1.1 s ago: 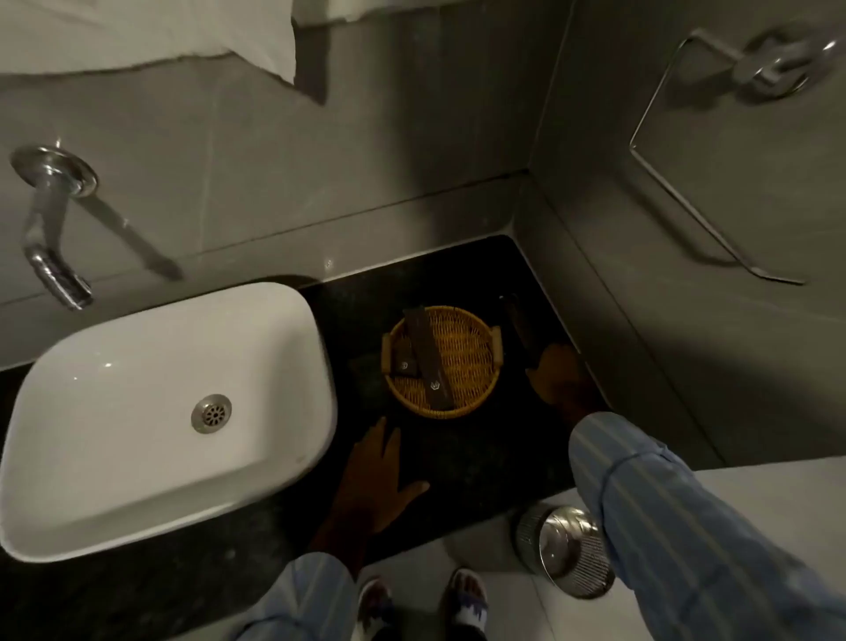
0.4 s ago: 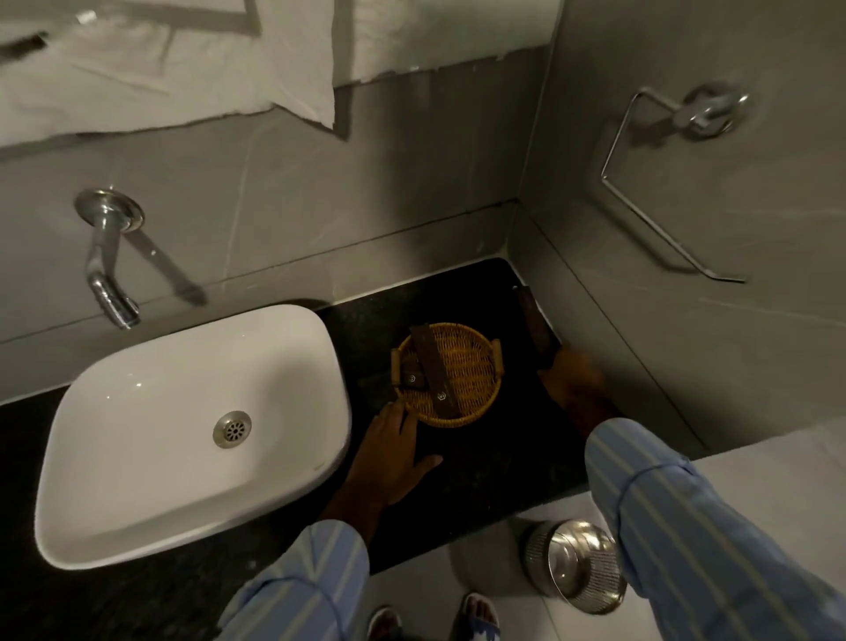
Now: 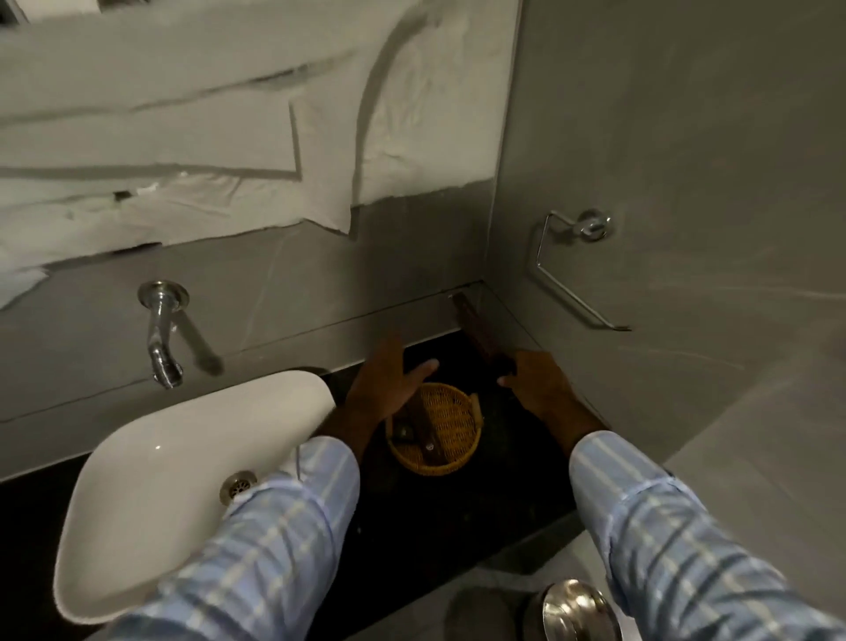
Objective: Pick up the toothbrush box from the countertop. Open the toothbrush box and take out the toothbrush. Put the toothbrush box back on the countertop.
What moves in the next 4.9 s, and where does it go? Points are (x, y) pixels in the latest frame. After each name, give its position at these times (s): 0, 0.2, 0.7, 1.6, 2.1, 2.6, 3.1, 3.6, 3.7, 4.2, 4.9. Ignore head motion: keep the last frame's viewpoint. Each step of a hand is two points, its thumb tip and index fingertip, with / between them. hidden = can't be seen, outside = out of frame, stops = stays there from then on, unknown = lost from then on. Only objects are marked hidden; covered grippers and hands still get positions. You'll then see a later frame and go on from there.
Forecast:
long brown toothbrush box: (481, 336) (472, 311) (490, 267) (499, 225) (493, 186) (485, 143) (479, 153) (525, 120) (544, 105) (583, 127) (569, 454)
white toothbrush: hidden hidden hidden hidden hidden (429, 251) (438, 248) (446, 245) (445, 247) (432, 255) (513, 427)
small red and blue toothpaste tube: hidden hidden hidden hidden hidden hidden (440, 258) (438, 252) (430, 263) (408, 290) (504, 445)
left hand: (434, 356)/(412, 333) (430, 280)/(426, 279) (432, 230)/(437, 237) (424, 225)/(430, 219) (408, 248)/(416, 238) (428, 233)/(441, 232) (445, 257)/(452, 249) (443, 254)/(448, 272) (437, 262)/(442, 278) (418, 293)/(423, 315) (510, 452)/(510, 456)
right hand: (499, 378)/(513, 361) (497, 352)/(510, 329) (535, 307)/(529, 292) (499, 220)/(490, 230) (493, 185)/(492, 188) (484, 133)/(482, 132) (478, 143)/(475, 141) (529, 107)/(530, 107) (548, 94)/(548, 97) (587, 125)/(577, 133) (567, 436)/(561, 444)

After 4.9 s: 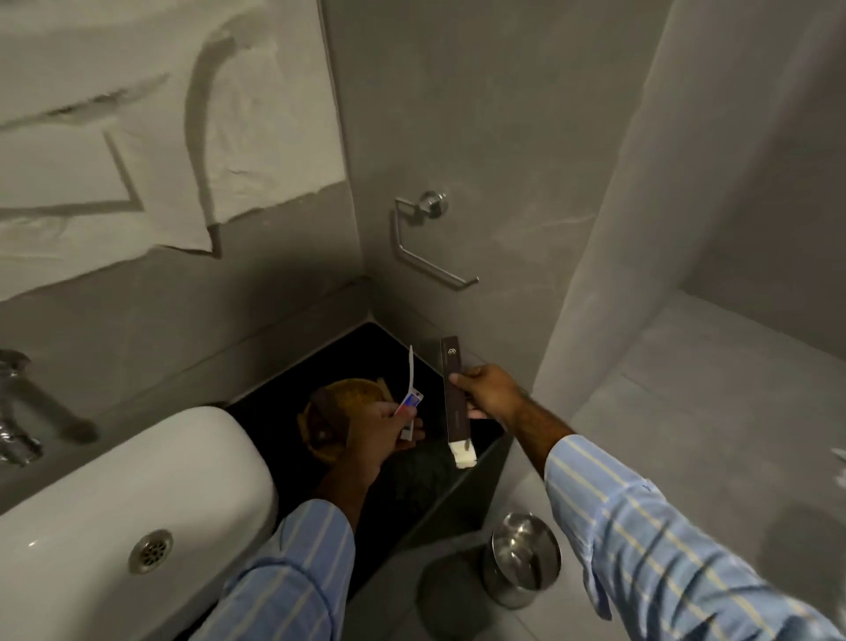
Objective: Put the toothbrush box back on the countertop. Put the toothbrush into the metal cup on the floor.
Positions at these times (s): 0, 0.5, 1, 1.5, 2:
long brown toothbrush box: (456, 394) (543, 509) (573, 538) (546, 528) (546, 528)
white toothbrush: (410, 389) (492, 479) (505, 504) (524, 495) (517, 570)
small red and blue toothpaste tube: (406, 406) (485, 494) (499, 518) (510, 507) (488, 515)
left hand: (411, 409)/(414, 414) (489, 506)/(490, 510) (500, 525)/(500, 527) (512, 513)/(509, 512) (488, 527)/(490, 529)
right hand: (453, 380)/(451, 390) (535, 489)/(547, 514) (561, 524)/(568, 540) (559, 466)/(558, 480) (531, 524)/(536, 534)

